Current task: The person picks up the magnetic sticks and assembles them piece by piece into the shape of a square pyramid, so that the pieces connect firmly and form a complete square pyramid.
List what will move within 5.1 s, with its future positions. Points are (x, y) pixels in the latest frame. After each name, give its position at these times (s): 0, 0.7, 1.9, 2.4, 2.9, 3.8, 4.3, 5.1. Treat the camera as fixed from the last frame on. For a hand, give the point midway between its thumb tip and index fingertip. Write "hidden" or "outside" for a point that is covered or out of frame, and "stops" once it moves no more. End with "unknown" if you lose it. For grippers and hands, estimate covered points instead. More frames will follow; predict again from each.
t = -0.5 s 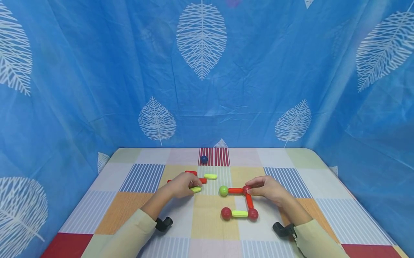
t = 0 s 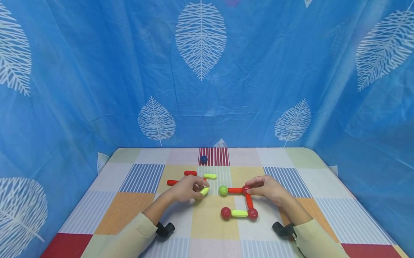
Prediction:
yellow-green magnetic stick: (204, 192) (218, 196) (225, 200) (225, 200) (225, 200) (225, 200) (224, 201) (224, 197)
red magnetic stick: (173, 182) (173, 182) (173, 182) (173, 182) (173, 182) (177, 183) (175, 182) (196, 183)
left hand: (207, 194) (221, 197) (225, 199) (223, 199) (203, 186) (181, 183) (180, 185) (201, 185)

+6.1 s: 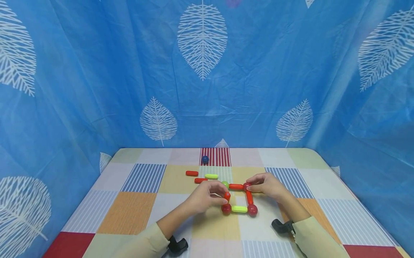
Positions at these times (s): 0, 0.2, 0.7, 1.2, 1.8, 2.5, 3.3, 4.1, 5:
red magnetic stick: (227, 198) (228, 199) (228, 200) (227, 200) (238, 203) stops
red magnetic stick: (201, 181) (201, 181) (201, 181) (201, 181) (201, 181) (201, 181) (201, 181) (203, 183) (210, 179)
left hand: (230, 199) (231, 200) (226, 193) (227, 186) (221, 196) (217, 192) (204, 182) (206, 185) (214, 181)
right hand: (248, 187) (248, 187) (248, 190) (249, 210) (252, 196) stops

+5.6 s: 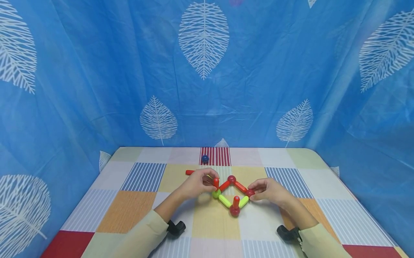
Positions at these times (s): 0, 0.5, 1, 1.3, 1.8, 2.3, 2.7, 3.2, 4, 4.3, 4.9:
yellow-green magnetic stick: (225, 201) (225, 201) (231, 206) (231, 206) (235, 206) (238, 202) stops
red magnetic stick: (236, 202) (236, 202) (245, 201) (246, 201) (248, 196) (247, 189) stops
red magnetic stick: (216, 183) (216, 184) (219, 195) (219, 196) (224, 202) (230, 204) stops
left hand: (219, 186) (220, 187) (220, 199) (219, 191) (220, 188) (215, 195) (215, 187) (215, 176) stops

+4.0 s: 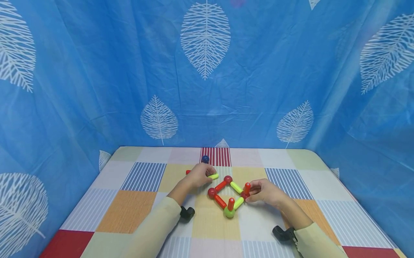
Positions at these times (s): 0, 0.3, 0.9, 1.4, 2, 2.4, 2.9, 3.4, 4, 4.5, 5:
yellow-green magnetic stick: (239, 203) (239, 203) (239, 203) (239, 203) (239, 203) (239, 203) (239, 203) (239, 203) (242, 197) (240, 195) (234, 185)
red magnetic stick: (247, 188) (247, 188) (247, 188) (247, 188) (247, 188) (247, 188) (247, 188) (247, 189) (244, 183) (240, 178) (226, 172)
red magnetic stick: (231, 204) (231, 204) (231, 204) (231, 204) (231, 204) (231, 204) (231, 204) (231, 204) (243, 205) (244, 200) (245, 185)
yellow-green magnetic stick: (213, 176) (214, 177) (213, 176) (213, 176) (213, 178) (213, 178) (213, 185) (213, 185) (216, 196) (217, 197) (226, 199)
left hand: (216, 179) (216, 180) (215, 179) (216, 178) (216, 180) (215, 181) (216, 186) (215, 192) (216, 191) (217, 185) (212, 192)
right hand: (246, 198) (246, 198) (246, 197) (246, 197) (246, 197) (246, 197) (247, 197) (247, 198) (251, 203) (244, 209) (244, 195)

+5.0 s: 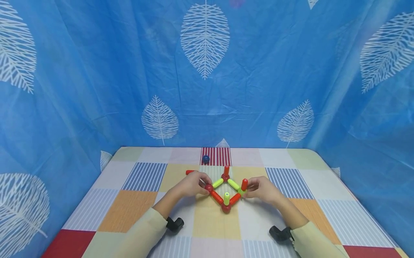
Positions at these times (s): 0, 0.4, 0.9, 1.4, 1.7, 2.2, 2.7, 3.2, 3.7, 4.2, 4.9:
red magnetic stick: (191, 172) (191, 172) (191, 172) (192, 172) (192, 171) (193, 172) (193, 172) (197, 173) (203, 175) (206, 177) (209, 181)
left hand: (212, 191) (212, 191) (212, 191) (201, 172) (197, 172) (196, 174) (196, 174) (200, 175) (205, 177) (209, 178) (212, 182)

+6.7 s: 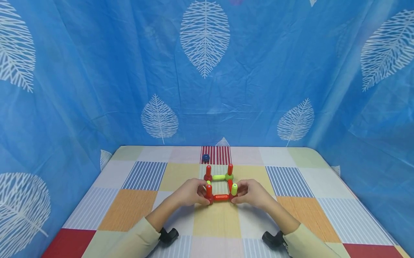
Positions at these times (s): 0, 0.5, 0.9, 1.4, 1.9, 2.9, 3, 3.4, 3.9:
left hand: (211, 200) (212, 200) (212, 199) (211, 197) (214, 187) (211, 174) (210, 170) (217, 173) (218, 176)
right hand: (234, 199) (235, 200) (235, 201) (235, 198) (231, 186) (235, 174) (238, 169) (230, 174) (228, 176)

